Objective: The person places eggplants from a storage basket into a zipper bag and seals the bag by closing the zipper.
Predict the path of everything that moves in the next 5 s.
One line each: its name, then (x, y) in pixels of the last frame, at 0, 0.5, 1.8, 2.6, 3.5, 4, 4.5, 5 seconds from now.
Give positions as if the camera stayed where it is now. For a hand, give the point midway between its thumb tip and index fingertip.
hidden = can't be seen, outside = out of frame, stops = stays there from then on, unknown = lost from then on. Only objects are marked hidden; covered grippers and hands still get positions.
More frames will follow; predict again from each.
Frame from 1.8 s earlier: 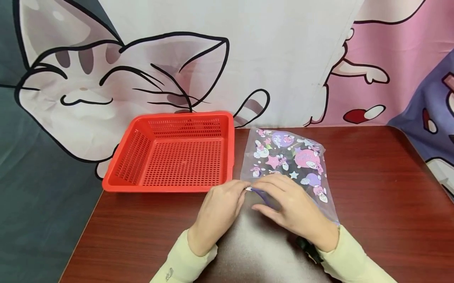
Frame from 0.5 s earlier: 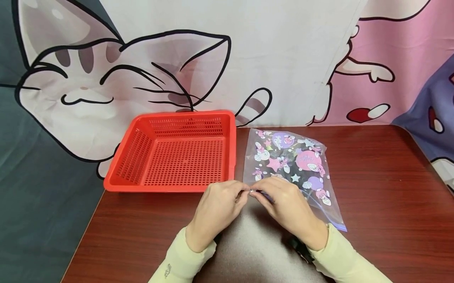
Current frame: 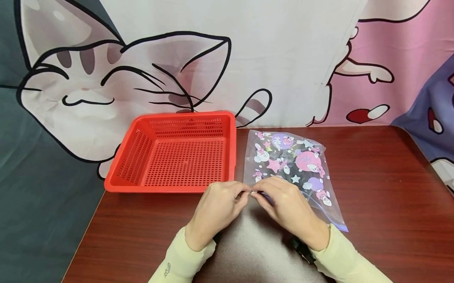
right hand: (251, 193) (254, 194) (261, 194) (268, 195) (275, 196) (278, 195) (282, 196) (285, 196)

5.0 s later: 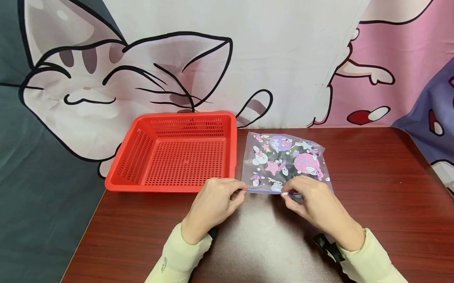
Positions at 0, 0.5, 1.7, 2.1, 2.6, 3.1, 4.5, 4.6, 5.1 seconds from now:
right hand: (284, 197) (287, 196) (292, 198) (295, 198) (299, 200) (302, 200) (314, 202) stops

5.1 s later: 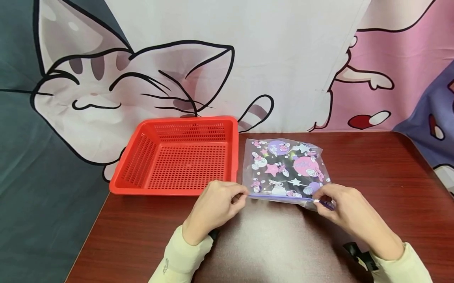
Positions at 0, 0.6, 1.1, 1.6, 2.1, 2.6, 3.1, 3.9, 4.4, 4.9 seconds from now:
left hand: (244, 197) (244, 198) (245, 198) (245, 198) (246, 198) (246, 199) (247, 199) (247, 199) (247, 199) (239, 208)
right hand: (317, 204) (323, 205) (326, 206) (330, 206) (335, 206) (338, 205) (344, 205) (351, 205) (355, 206) (348, 218)

